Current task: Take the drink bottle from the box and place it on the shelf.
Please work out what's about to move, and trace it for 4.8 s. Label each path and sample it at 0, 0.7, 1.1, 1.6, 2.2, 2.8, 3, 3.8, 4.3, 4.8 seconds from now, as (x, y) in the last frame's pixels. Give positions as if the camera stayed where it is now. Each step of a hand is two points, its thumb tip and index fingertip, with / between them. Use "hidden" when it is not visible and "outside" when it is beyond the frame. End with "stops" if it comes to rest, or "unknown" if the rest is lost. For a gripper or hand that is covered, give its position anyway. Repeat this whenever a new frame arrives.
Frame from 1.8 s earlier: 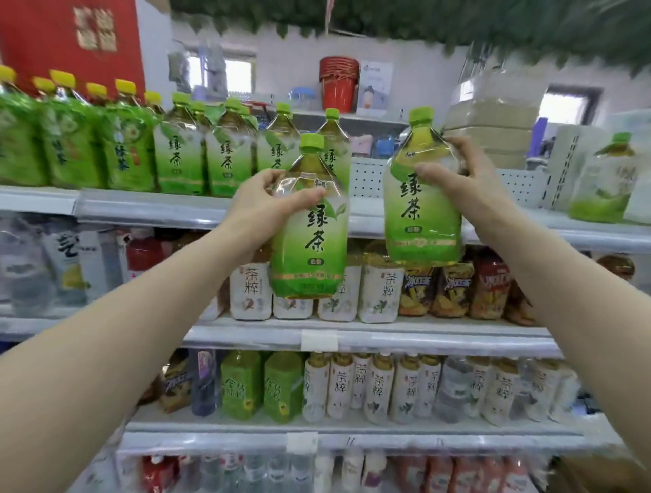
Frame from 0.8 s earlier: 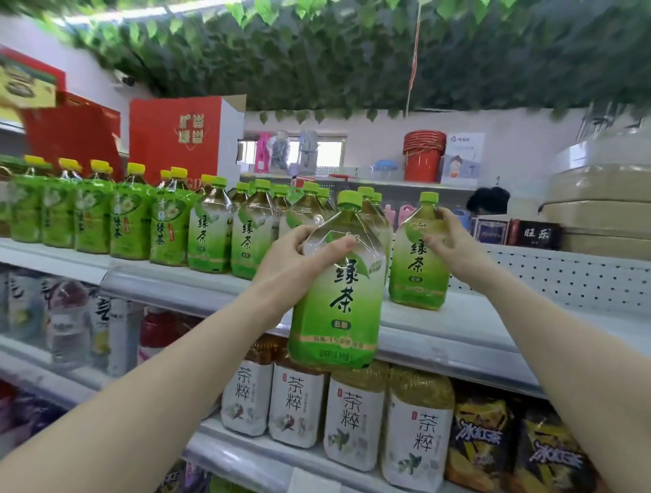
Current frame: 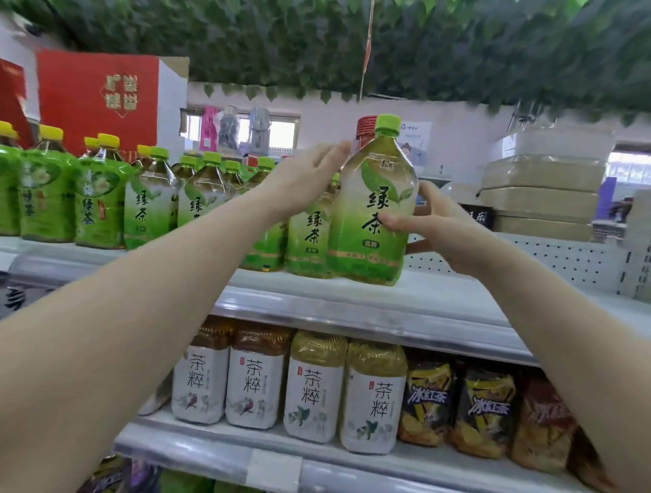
green tea bottle with green label: (372, 205) (375, 235) (374, 233) (373, 233) (381, 226) stops
left hand: (353, 145)/(343, 150) (315, 255)/(327, 192) (317, 262)/(326, 192) (309, 264)/(323, 199) (188, 326)/(203, 286) outside outside outside outside outside
right hand: (380, 222)/(388, 193) (359, 271)/(373, 187) (362, 268)/(372, 196) (362, 267)/(369, 199) (279, 338)/(290, 294) outside outside outside outside outside

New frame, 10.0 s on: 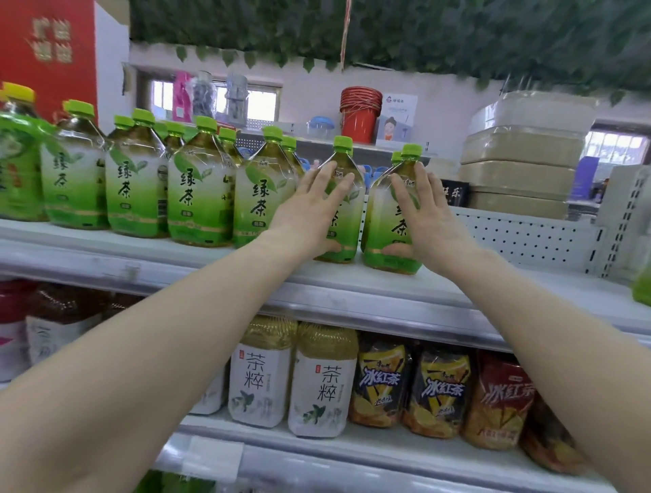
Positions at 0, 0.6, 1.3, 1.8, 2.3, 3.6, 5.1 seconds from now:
left hand: (340, 245)/(350, 169) (177, 288)/(185, 245) outside outside outside outside outside/(227, 399)
right hand: (380, 247)/(396, 173) (264, 298)/(268, 246) outside outside outside outside outside/(428, 377)

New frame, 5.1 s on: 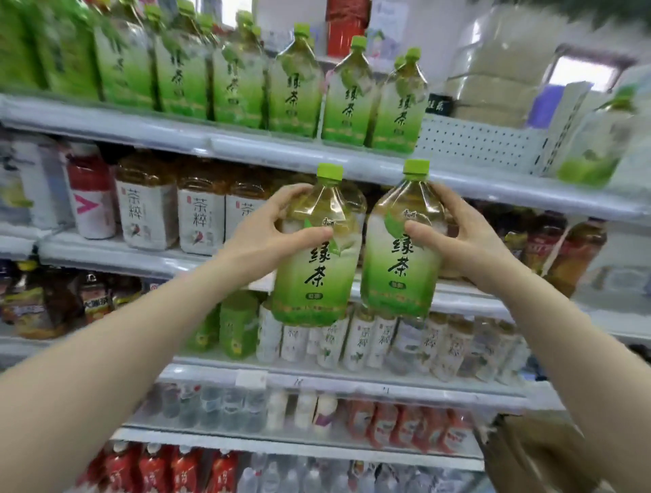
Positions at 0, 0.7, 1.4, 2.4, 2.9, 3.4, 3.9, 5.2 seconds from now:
green tea bottle with green label: (403, 242) (481, 87) (446, 123) (442, 109) (442, 109) (442, 109) (442, 109) hidden
green tea bottle with green label: (316, 250) (366, 96) (398, 101) (457, 119) (458, 118) (446, 120) (456, 118) (456, 118)
left hand: (336, 231)/(318, 187) (394, 55)/(366, 27) (421, 66)/(399, 43) (409, 123)/(413, 87) (399, 136)/(421, 77) (395, 141)/(417, 80) (413, 136)/(423, 88) outside/(424, 477)
right hand: (406, 225)/(422, 179) (487, 59)/(511, 27) (451, 111)/(459, 86) (457, 118)/(469, 91) (440, 157)/(467, 79) (431, 157)/(454, 86) (442, 142)/(459, 91) outside

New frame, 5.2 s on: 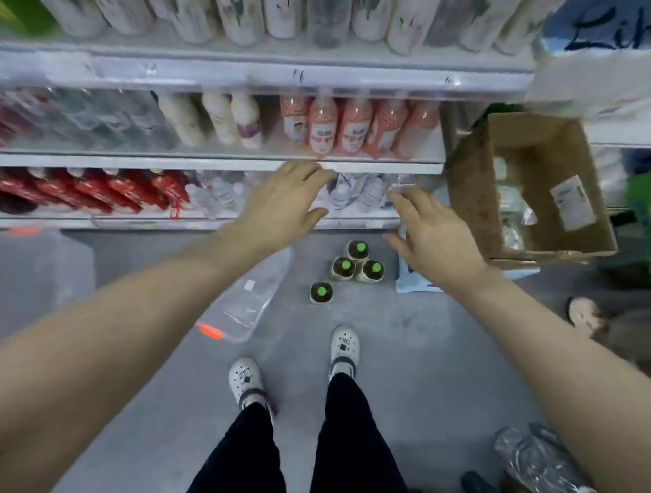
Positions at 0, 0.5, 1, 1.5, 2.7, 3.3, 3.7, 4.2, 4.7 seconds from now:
green tea bottle with white label: (343, 268) (343, 268) (343, 268) (340, 268) (398, 196) hidden hidden hidden hidden
green tea bottle with white label: (320, 293) (320, 293) (320, 293) (321, 288) (293, 204) outside hidden hidden hidden
left hand: (318, 212)/(325, 176) (311, 290)/(315, 264) (321, 308)/(317, 281) (320, 301)/(314, 281) (313, 210)/(276, 162) unknown
right hand: (390, 236)/(398, 196) (364, 288)/(364, 262) (343, 281)/(353, 258) (335, 277)/(349, 260) (385, 208)/(427, 159) unknown

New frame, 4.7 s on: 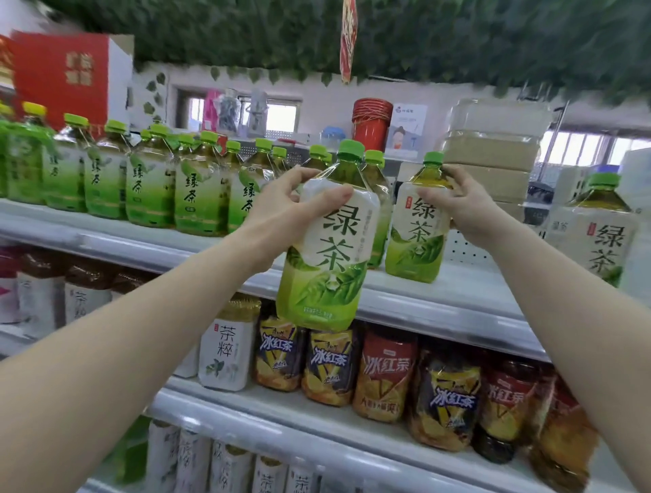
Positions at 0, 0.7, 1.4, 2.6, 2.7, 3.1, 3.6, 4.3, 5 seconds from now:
green tea bottle with white label: (330, 241) (454, 219) (467, 232) (475, 235) (475, 235) (475, 235) hidden hidden hidden
left hand: (351, 192)/(330, 179) (499, 175)/(468, 160) (432, 262)/(440, 175) (423, 262)/(427, 192) (416, 278)/(420, 205) (362, 483)/(361, 398) outside outside outside
right hand: (419, 195)/(433, 173) (479, 218)/(487, 170) (480, 227)/(494, 187) (507, 250)/(524, 204) (506, 270)/(525, 216) outside/(474, 452) outside outside outside

